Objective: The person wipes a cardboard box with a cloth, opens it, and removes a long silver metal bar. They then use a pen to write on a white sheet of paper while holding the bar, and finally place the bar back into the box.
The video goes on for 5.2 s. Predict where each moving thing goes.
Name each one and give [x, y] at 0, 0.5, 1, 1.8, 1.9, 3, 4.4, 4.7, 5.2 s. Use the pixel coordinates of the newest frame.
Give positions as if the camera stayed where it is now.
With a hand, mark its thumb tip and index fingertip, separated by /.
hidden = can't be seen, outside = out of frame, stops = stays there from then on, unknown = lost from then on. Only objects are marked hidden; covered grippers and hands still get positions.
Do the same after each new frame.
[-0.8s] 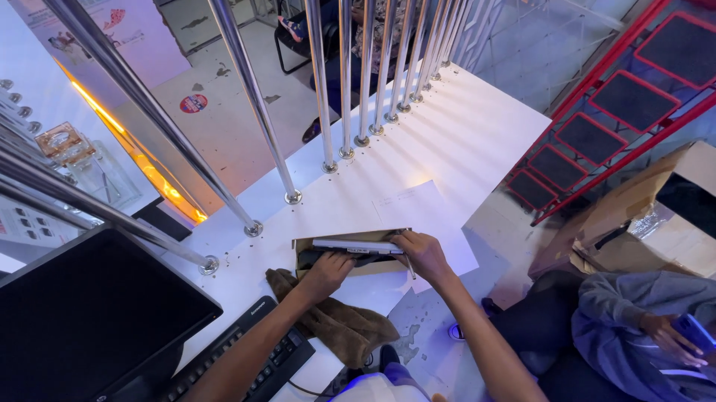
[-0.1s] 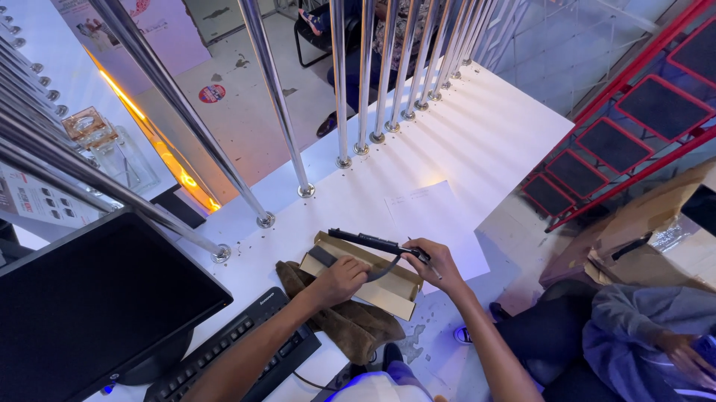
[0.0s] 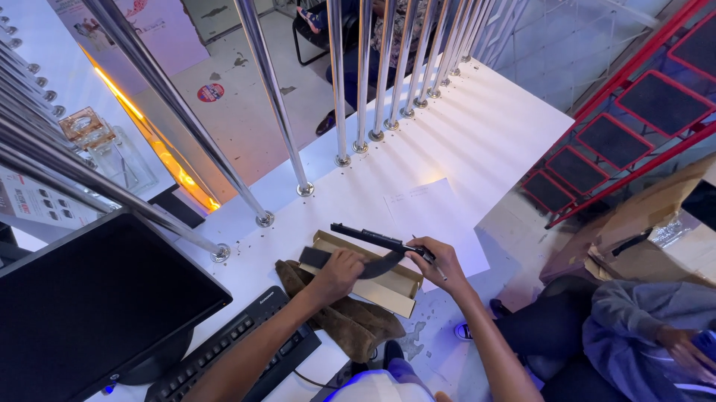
long brown cardboard box: [364, 276] [359, 278] [356, 263] [362, 267] [362, 262] [364, 253] [362, 247] [362, 246] [362, 231]
long silver and black bar: [378, 239] [370, 262] [347, 264] [342, 263] hidden hidden hidden hidden hidden
black foam strip: [356, 267] [354, 295] [355, 290] [360, 284] [358, 275] [383, 266] hidden hidden hidden
thin pen: [433, 264] [427, 278] [398, 285] [405, 300] [425, 299] [437, 292] [423, 259] [418, 261] [421, 242]
left hand: [363, 269]/[363, 269] [351, 301]/[371, 280] [363, 280]/[364, 281] [362, 290]/[369, 274] [369, 288]/[374, 269] [391, 263]/[383, 253] [306, 247]/[311, 228] [303, 244]/[309, 229] [312, 221]/[312, 207]
right hand: [407, 254]/[409, 244] [406, 268]/[401, 262] [376, 271]/[377, 266] [386, 285]/[383, 281] [402, 289]/[394, 279] [414, 283]/[431, 268] [412, 264]/[413, 242] [414, 265]/[410, 242] [412, 241]/[412, 226]

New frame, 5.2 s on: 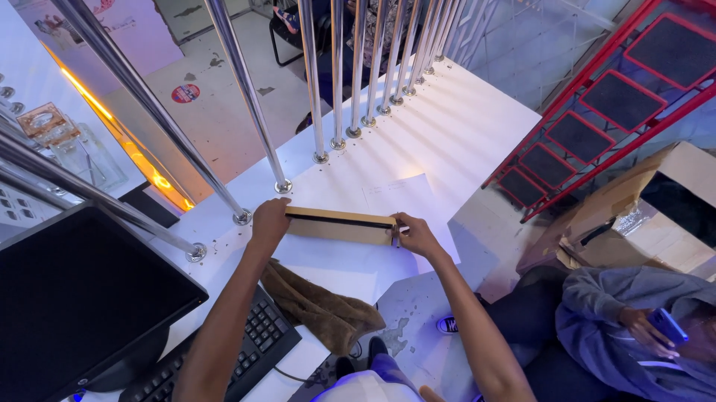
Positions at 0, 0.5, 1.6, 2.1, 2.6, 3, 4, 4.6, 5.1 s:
long brown cardboard box: [340, 226] [341, 217] [343, 224] [341, 231] [346, 231] [345, 230] [348, 245] [326, 238] [331, 262]
thin pen: [398, 234] [410, 214] [400, 233] [395, 246] [412, 235] [413, 234] [407, 268] [403, 304] [390, 234]
left hand: [290, 218]/[290, 203] [296, 208]/[295, 197] [294, 206]/[293, 204] [289, 213]/[292, 213] [290, 214]/[292, 211] [290, 212]/[292, 208] [310, 248]/[309, 221] [332, 237]/[327, 237] [337, 265]/[336, 257]
right hand: [390, 233]/[389, 219] [393, 213]/[393, 211] [394, 216]/[390, 216] [396, 224]/[391, 233] [387, 224]/[394, 232] [388, 224]/[394, 231] [389, 257]/[393, 248] [382, 279]/[384, 281] [399, 224]/[386, 219]

